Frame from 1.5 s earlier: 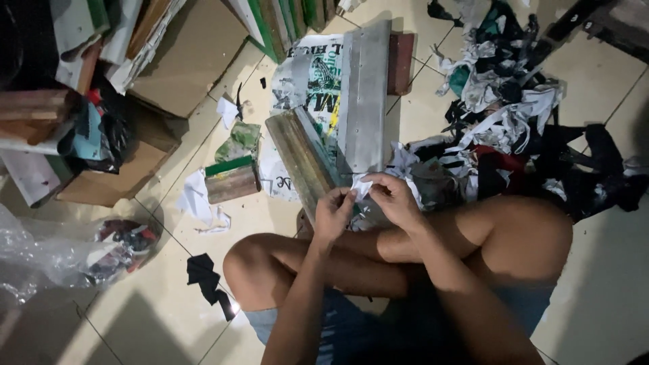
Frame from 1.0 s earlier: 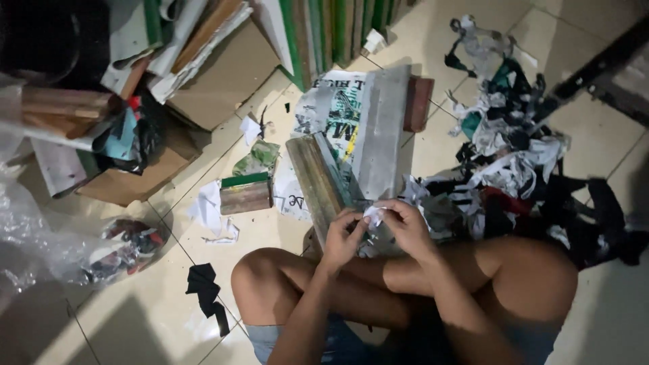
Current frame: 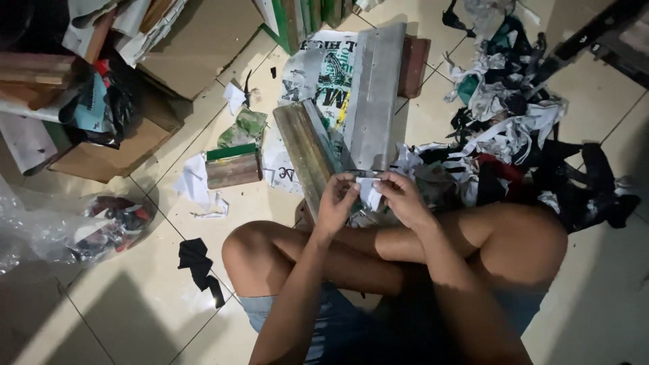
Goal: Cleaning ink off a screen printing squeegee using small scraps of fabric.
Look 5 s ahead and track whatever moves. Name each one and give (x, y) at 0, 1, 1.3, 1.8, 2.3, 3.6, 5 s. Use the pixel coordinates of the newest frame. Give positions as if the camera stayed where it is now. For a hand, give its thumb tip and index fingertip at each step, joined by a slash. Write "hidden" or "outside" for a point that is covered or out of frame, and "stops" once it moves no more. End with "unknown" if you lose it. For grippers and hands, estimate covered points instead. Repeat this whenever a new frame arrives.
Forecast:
long wooden squeegee with blue-green blade: (309, 156) (309, 156) (309, 156) (309, 156) (309, 156) (312, 163) (317, 169)
small white fabric scrap: (369, 192) (366, 185) (369, 190) (379, 187) (375, 197) (349, 170) (327, 195)
left hand: (359, 181)/(355, 178) (369, 194)/(368, 203) (364, 195)/(369, 202) (364, 201)/(372, 204) (362, 198)/(364, 195) (314, 166)/(293, 144) (307, 158)/(287, 151)
right hand: (372, 184)/(372, 181) (366, 182)/(367, 198) (372, 178)/(375, 193) (390, 166)/(390, 170) (379, 185)/(375, 180) (358, 165)/(353, 156) (330, 199)/(327, 190)

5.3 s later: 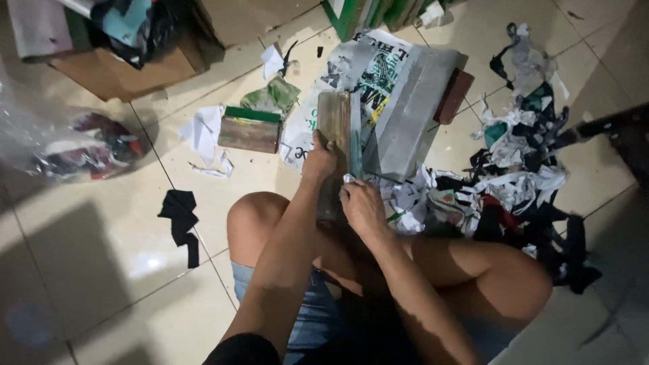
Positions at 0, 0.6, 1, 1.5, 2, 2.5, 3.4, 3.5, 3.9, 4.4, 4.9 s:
small white fabric scrap: (348, 180) (349, 182) (352, 183) (359, 148) (345, 168) (342, 162) (332, 148) (334, 147) (327, 106) (337, 147) (321, 107)
right hand: (340, 189)/(341, 189) (354, 186)/(347, 183) (356, 188)/(352, 188) (365, 153)/(361, 144) (348, 174)/(346, 169) (347, 165)/(345, 160) (334, 149)/(333, 151) (337, 151)/(334, 147) (335, 105)/(330, 106) (342, 145)/(337, 147) (323, 102)/(327, 109)

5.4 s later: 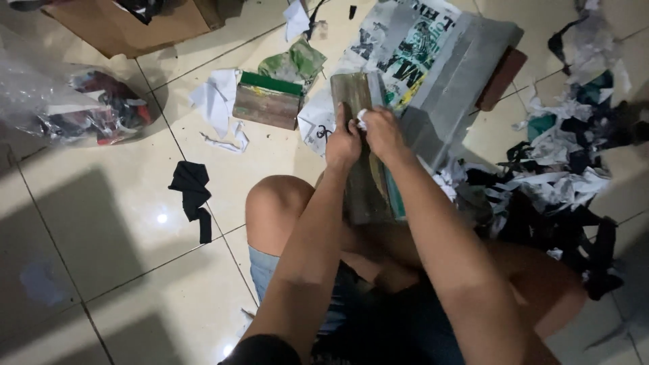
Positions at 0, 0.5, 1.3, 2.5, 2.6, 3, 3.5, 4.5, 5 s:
long wooden squeegee with blue-green blade: (365, 147) (364, 149) (366, 149) (356, 130) (357, 132) (362, 141) (353, 138) (364, 137) (364, 135)
small white fabric scrap: (362, 120) (358, 89) (370, 139) (367, 139) (373, 161) (418, 176) (432, 167) (385, 165) (380, 165)
left hand: (354, 122)/(343, 104) (359, 125)/(341, 107) (356, 122)/(341, 104) (345, 107)/(332, 89) (346, 107)/(333, 88) (352, 117)/(337, 99) (344, 128)/(329, 115) (362, 127)/(343, 110) (365, 128)/(342, 106)
right hand: (368, 123)/(362, 124) (366, 86)/(364, 89) (376, 143)/(371, 143) (373, 144)/(369, 148) (382, 167)/(378, 173) (425, 178)/(429, 176) (436, 169)/(442, 170) (392, 170)/(385, 163) (383, 170)/(381, 162)

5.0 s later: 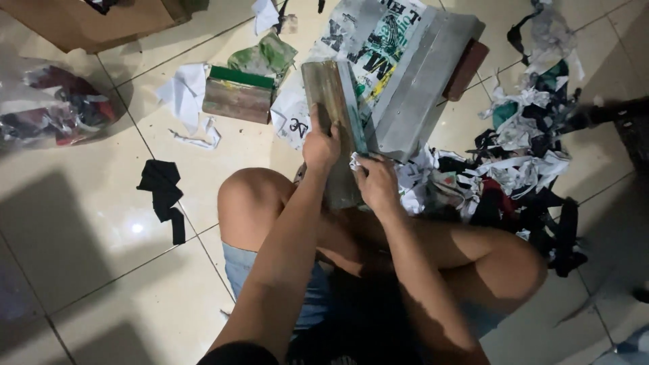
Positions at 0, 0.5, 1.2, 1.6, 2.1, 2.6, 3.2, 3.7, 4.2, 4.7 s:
long wooden squeegee with blue-green blade: (338, 133) (340, 134) (340, 135) (339, 136) (337, 136) (323, 71) (337, 77) (346, 92) (335, 101) (355, 124)
small white fabric scrap: (355, 161) (362, 170) (353, 170) (349, 159) (359, 183) (427, 181) (414, 183) (404, 183) (407, 183) (389, 120)
left hand: (339, 126)/(315, 105) (339, 123)/(316, 109) (339, 123)/(317, 108) (335, 122)/(315, 107) (332, 121)/(314, 106) (306, 64)/(291, 58) (328, 101)/(315, 86) (342, 112)/(314, 90) (332, 99)/(311, 75) (378, 124)/(362, 111)
right hand: (358, 167)/(356, 159) (368, 166)/(362, 163) (356, 170)/(353, 163) (351, 154)/(348, 155) (363, 177)/(362, 187) (430, 180)/(429, 177) (421, 180)/(419, 176) (414, 181)/(411, 178) (406, 186)/(404, 181) (391, 135)/(398, 115)

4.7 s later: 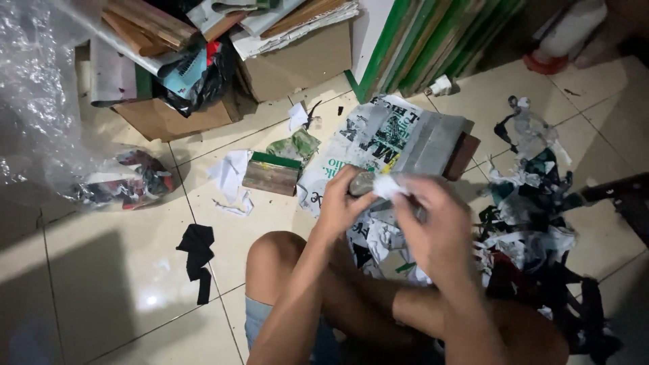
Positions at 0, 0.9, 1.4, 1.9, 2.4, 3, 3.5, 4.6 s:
long wooden squeegee with blue-green blade: (365, 193) (362, 199) (361, 200) (355, 192) (351, 188) (356, 188) (353, 193) (338, 181)
small white fabric scrap: (388, 187) (369, 188) (379, 186) (509, 158) (373, 170) (437, 186) (368, 172) (428, 197)
left hand: (383, 193)/(371, 182) (383, 195)/(365, 192) (381, 203)/(360, 193) (357, 186)/(341, 162) (361, 181)/(343, 175) (360, 173)/(347, 163) (366, 187)/(356, 173) (330, 164)/(316, 149)
right hand: (391, 198)/(395, 184) (380, 195)/(378, 192) (381, 200)/(384, 199) (522, 168)/(514, 153) (378, 183)/(372, 173) (444, 196)/(440, 188) (380, 189)/(368, 186) (437, 201)/(432, 201)

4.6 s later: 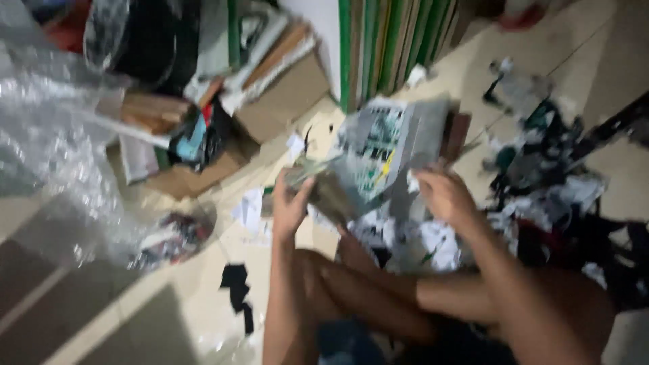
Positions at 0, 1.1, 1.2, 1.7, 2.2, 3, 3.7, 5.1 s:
long wooden squeegee with blue-green blade: (324, 189) (331, 180) (335, 182) (330, 180) (336, 179) (338, 180) (344, 183) (338, 184)
small white fabric scrap: (413, 180) (364, 188) (364, 191) (364, 189) (368, 189) (363, 175) (367, 186) (402, 178)
left hand: (311, 177)/(299, 167) (319, 161)/(294, 160) (320, 165)/(297, 160) (323, 161)/(315, 163) (329, 159)/(316, 158) (329, 162)/(317, 163) (335, 162)/(321, 152) (325, 159)/(312, 151)
right hand: (421, 182)/(418, 183) (364, 193)/(367, 183) (364, 195)/(364, 185) (366, 188)/(366, 186) (370, 193)/(371, 184) (364, 177)/(361, 174) (369, 189)/(371, 188) (410, 180)/(409, 176)

